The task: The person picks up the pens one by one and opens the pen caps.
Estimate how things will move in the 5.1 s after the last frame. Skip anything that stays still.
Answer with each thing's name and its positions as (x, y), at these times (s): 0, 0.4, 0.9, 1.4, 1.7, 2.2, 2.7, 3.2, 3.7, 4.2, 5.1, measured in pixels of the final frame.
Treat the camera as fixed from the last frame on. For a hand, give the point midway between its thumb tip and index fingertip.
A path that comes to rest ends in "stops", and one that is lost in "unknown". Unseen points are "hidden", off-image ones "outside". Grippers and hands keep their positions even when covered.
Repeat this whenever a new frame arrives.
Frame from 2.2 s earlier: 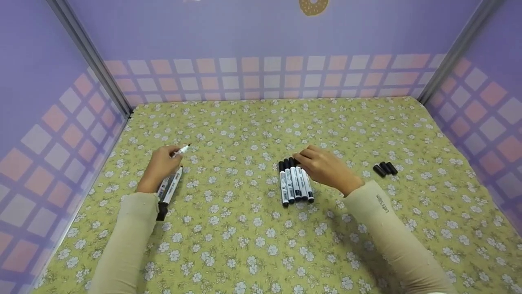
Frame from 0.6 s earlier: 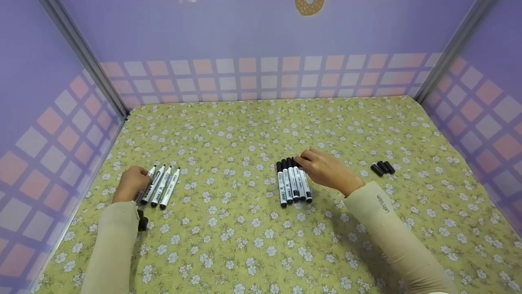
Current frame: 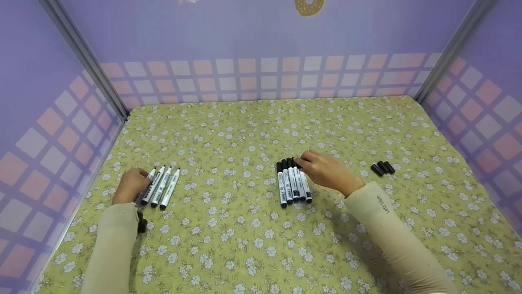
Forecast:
black pen cap: hidden (297, 160) (300, 160) (308, 162) (318, 159) (340, 157) (353, 163) (363, 166) (364, 168) (364, 169) hidden
left hand: (148, 173) (147, 173) (149, 168) (162, 162) (174, 162) (205, 164) (230, 166) (249, 171) (260, 172) (269, 172) (276, 176)
right hand: (294, 162) (294, 162) (296, 161) (304, 159) (313, 158) (334, 156) (348, 162) (357, 165) (360, 166) (360, 165) (356, 160)

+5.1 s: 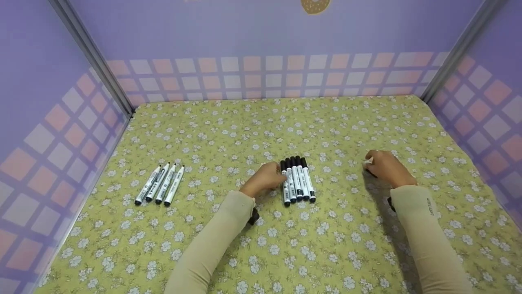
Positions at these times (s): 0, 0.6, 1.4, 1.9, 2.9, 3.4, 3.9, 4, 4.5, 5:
white marker pen: (286, 187) (286, 188) (281, 186) (280, 185) (279, 179) (274, 173) (269, 166) (271, 162) (278, 159) (279, 160)
black pen cap: (283, 165) (283, 166) (283, 164) (281, 163) (282, 158) (285, 151) (290, 152) (291, 152) (296, 157) (297, 158)
left hand: (280, 175) (280, 176) (279, 168) (280, 174) (278, 164) (278, 157) (279, 153) (280, 154) (287, 155) (287, 157)
right hand: (361, 160) (357, 159) (353, 159) (352, 160) (345, 158) (339, 154) (323, 150) (320, 150) (303, 152) (291, 158)

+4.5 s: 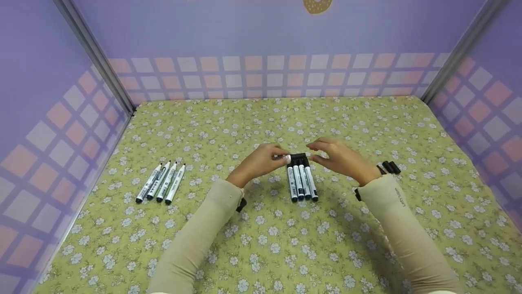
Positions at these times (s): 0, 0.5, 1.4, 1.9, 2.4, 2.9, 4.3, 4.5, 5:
white marker pen: (279, 158) (280, 159) (281, 160) (282, 160) (282, 160) (282, 160) (261, 154) (255, 153) (242, 152)
left hand: (288, 155) (289, 156) (288, 159) (288, 158) (288, 158) (289, 158) (265, 153) (259, 153) (246, 150)
right hand: (304, 151) (292, 158) (288, 161) (288, 161) (288, 160) (288, 160) (294, 159) stops

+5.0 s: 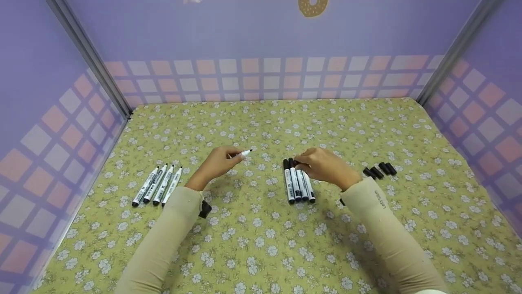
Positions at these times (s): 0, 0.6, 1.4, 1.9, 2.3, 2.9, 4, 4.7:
white marker pen: (239, 154) (221, 151) (194, 155) (174, 157) (163, 159) (147, 168) (141, 184) (140, 185)
left hand: (242, 153) (223, 148) (195, 151) (176, 152) (164, 154) (149, 162) (145, 172) (144, 172)

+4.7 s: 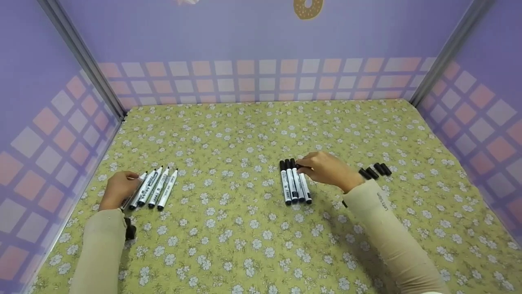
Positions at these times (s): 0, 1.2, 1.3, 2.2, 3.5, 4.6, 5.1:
black pen cap: (299, 166) (317, 157) (320, 155) (346, 151) (379, 153) (392, 165) (391, 169)
left hand: (138, 174) (162, 158) (168, 157) (217, 163) (268, 167) unknown
right hand: (293, 166) (309, 155) (312, 154) (338, 150) (373, 151) (387, 164) (387, 165)

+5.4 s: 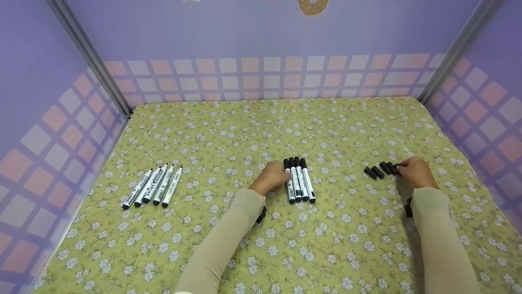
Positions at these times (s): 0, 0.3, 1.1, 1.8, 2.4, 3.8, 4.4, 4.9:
white marker pen with black cap: (290, 181) (290, 181) (290, 182) (286, 181) (285, 180) (284, 160) stops
left hand: (282, 173) (282, 174) (283, 173) (280, 172) (279, 170) (284, 161) (287, 158) (287, 157)
right hand: (393, 165) (394, 164) (394, 165) (394, 167) (394, 159) (341, 145) (310, 152) (292, 157)

